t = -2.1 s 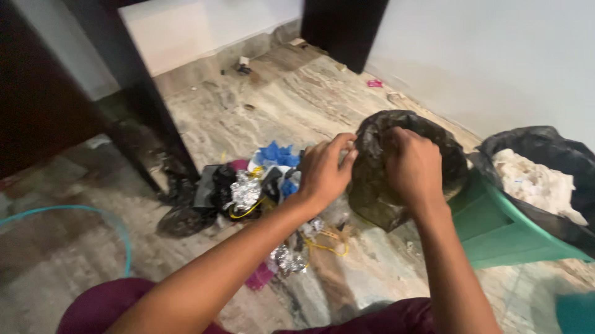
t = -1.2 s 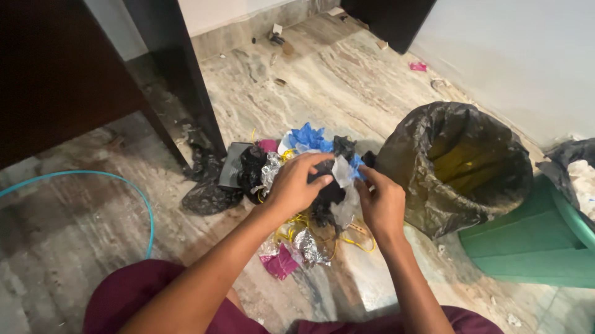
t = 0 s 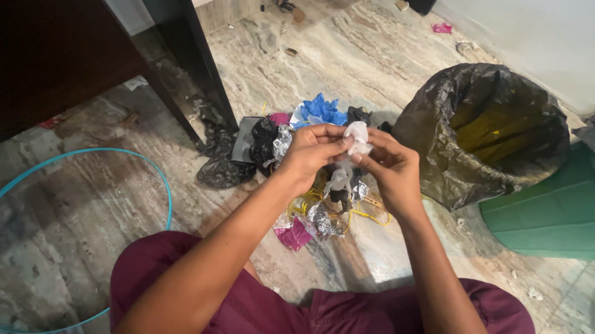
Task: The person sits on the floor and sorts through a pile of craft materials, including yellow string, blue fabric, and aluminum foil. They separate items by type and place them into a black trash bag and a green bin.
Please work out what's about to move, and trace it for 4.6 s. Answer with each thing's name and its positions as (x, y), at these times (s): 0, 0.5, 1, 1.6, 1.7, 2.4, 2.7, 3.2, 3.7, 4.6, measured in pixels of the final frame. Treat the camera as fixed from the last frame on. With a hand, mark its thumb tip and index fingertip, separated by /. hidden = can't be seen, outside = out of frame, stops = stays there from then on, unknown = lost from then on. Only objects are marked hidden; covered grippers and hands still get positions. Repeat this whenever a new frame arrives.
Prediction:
small white plastic scrap: (357, 137) (339, 142) (343, 145) (374, 144) (387, 146) (477, 139) (479, 145) hidden hidden hidden
translucent plastic strip: (340, 178) (332, 186) (330, 205) (341, 217) (338, 223) (332, 244) (337, 223) (358, 182) (363, 164) (376, 152)
thin black plastic piece: (340, 193) (342, 198) (350, 190) (360, 179) (373, 174) (358, 178) (352, 179) (344, 181) (347, 177) (357, 180)
left hand: (348, 142)/(349, 135) (346, 148)/(348, 137) (339, 151)/(344, 137) (361, 147)/(368, 138) (373, 147)/(381, 136) (463, 141)/(470, 132) (364, 166)/(364, 160) (353, 165)/(357, 152) (358, 155)/(359, 145) (370, 153)/(377, 141)
right hand: (360, 159)/(360, 142) (352, 170)/(350, 139) (347, 168)/(347, 138) (377, 157)/(379, 140) (396, 150)/(395, 137) (498, 136)/(492, 119) (351, 190)/(362, 175) (360, 171)/(355, 159) (365, 160)/(363, 148) (382, 153)/(383, 143)

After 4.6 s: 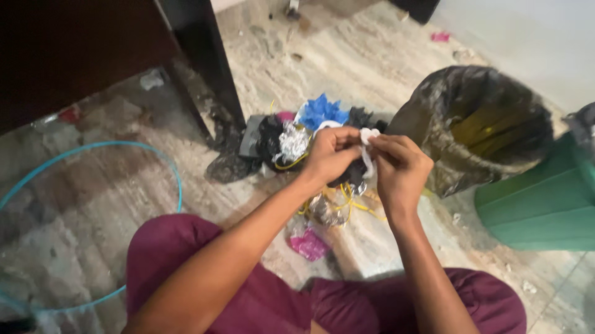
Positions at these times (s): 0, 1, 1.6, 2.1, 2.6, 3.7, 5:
translucent plastic strip: (368, 148) hidden (453, 142) (453, 142) (453, 142) hidden hidden
thin black plastic piece: (351, 173) (403, 163) (360, 144) (362, 157) (378, 140) hidden hidden
black phone case: (324, 143) (324, 143) (324, 143) (324, 143) (324, 143) (324, 143) (418, 107)
left hand: (363, 149)/(369, 138) (407, 111)/(409, 102) (356, 149)/(354, 110) (359, 149)/(367, 132) (368, 146)/(380, 131) (402, 131)/(400, 126) (395, 114)/(389, 111)
right hand: (372, 147)/(373, 137) (418, 134)/(433, 106) (369, 138)/(372, 126) (375, 143)/(375, 132) (390, 130)/(397, 118) (428, 132)/(432, 129) (432, 129)/(459, 106)

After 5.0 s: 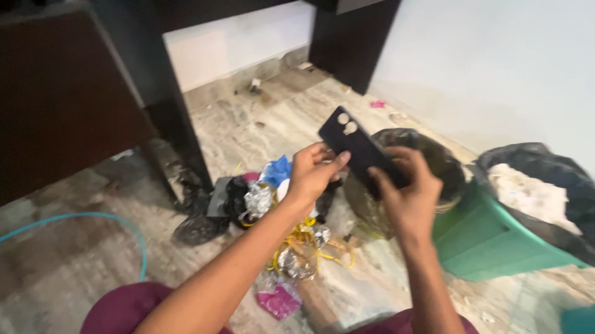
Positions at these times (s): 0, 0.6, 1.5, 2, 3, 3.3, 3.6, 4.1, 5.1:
black phone case: (361, 151) (394, 189) hidden hidden hidden hidden hidden hidden hidden
round white plastic lid: (286, 190) (286, 190) (292, 184) (302, 177) (400, 169) (397, 184) stops
crumpled clear plastic bag: (342, 221) (342, 221) (342, 221) hidden hidden hidden hidden (330, 211) (317, 213)
left hand: (346, 157)/(342, 155) (391, 198)/(389, 177) (283, 195)/(280, 179) (291, 190)/(279, 168) (401, 167)/(403, 144) (398, 176)/(393, 176) (362, 191)/(364, 173) (316, 214)/(318, 201) (302, 197)/(307, 184)
right hand: (373, 168)/(391, 150) (398, 167)/(412, 154) (294, 205)/(296, 186) (308, 172)/(312, 171) (426, 170)/(427, 153) (398, 190)/(410, 185) (396, 202)/(409, 201) (329, 217)/(331, 203) (324, 208)/(318, 197)

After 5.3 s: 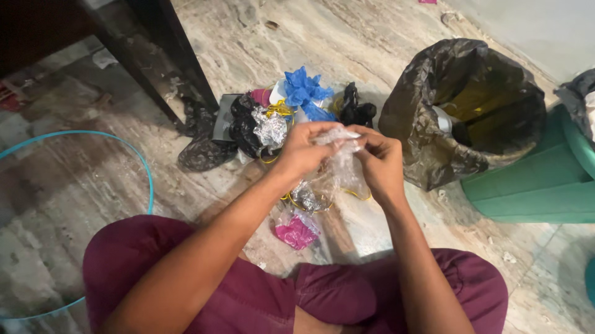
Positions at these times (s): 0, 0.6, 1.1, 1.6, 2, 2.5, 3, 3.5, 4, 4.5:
crumpled clear plastic bag: (340, 156) (349, 137) (356, 142) (392, 129) (474, 119) (455, 103) stops
crumpled black plastic scrap: (363, 113) (363, 113) (363, 113) (363, 113) (363, 113) (356, 128) (346, 140) (336, 140) (346, 134) (347, 117)
left hand: (341, 142)/(344, 123) (350, 150)/(353, 130) (353, 156)/(361, 132) (367, 132)/(381, 114) (443, 127)/(470, 95) (329, 140)/(338, 124) (339, 129)/(328, 116) (331, 137)/(330, 128) (327, 138)/(332, 113) (344, 127)/(334, 121)
right hand: (353, 149)/(345, 142) (368, 147)/(362, 130) (364, 145)/(365, 135) (402, 142)/(406, 116) (476, 127)/(501, 93) (349, 152)/(346, 142) (342, 150)/(343, 137) (341, 146)/(338, 132) (367, 137)/(363, 123) (364, 130)/(357, 127)

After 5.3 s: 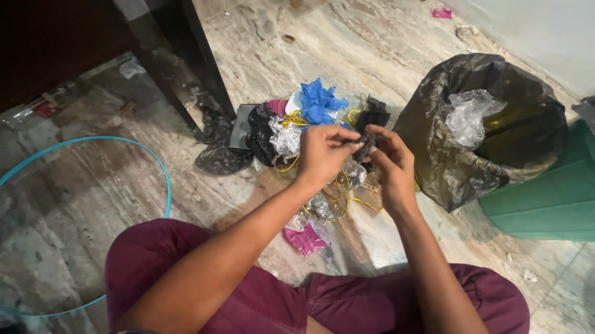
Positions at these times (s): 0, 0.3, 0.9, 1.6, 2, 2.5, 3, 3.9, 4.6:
crumpled black plastic scrap: (364, 146) (352, 145) (357, 139) (353, 149) (380, 152) (358, 141) (364, 147) (360, 134) (363, 154)
left hand: (358, 144)/(356, 138) (346, 143)/(349, 135) (353, 143)/(351, 136) (334, 122)/(332, 114) (372, 149)/(377, 141) (346, 132)/(343, 123) (358, 137)/(359, 131) (351, 131)/(350, 124) (361, 143)/(360, 132)
right hand: (371, 149)/(368, 136) (359, 152)/(358, 141) (367, 153)/(368, 142) (367, 159)/(366, 148) (378, 150)/(384, 141) (374, 154)/(370, 142) (371, 154)/(370, 145) (373, 148)/(373, 140) (375, 148)/(373, 141)

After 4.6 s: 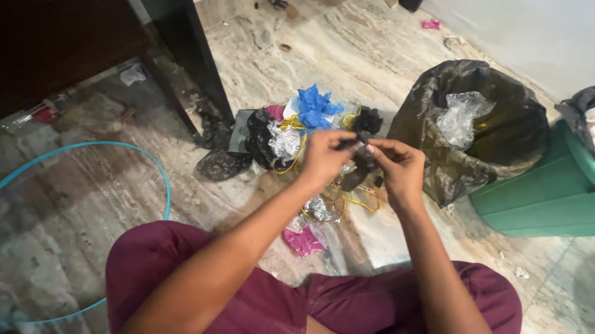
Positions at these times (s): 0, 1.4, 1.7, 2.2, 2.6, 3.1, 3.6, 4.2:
crumpled black plastic scrap: (361, 156) (351, 147) (365, 155) (361, 149) (502, 105) hidden hidden hidden
small clear plastic wrapper: (332, 166) (332, 166) (332, 166) (332, 166) (332, 166) (332, 166) (332, 166) (337, 146)
left hand: (358, 145)/(357, 134) (361, 143)/(363, 146) (357, 145)/(371, 141) (352, 155)/(356, 140) (445, 137)/(458, 124) (462, 115)/(465, 112) (345, 143)/(347, 137) (334, 158)/(332, 141)
right hand: (372, 149)/(370, 143) (362, 154)/(369, 147) (375, 150)/(380, 140) (369, 151)/(370, 139) (522, 107)/(523, 99) (433, 143)/(437, 142) (479, 109)/(472, 108) (347, 157)/(353, 149)

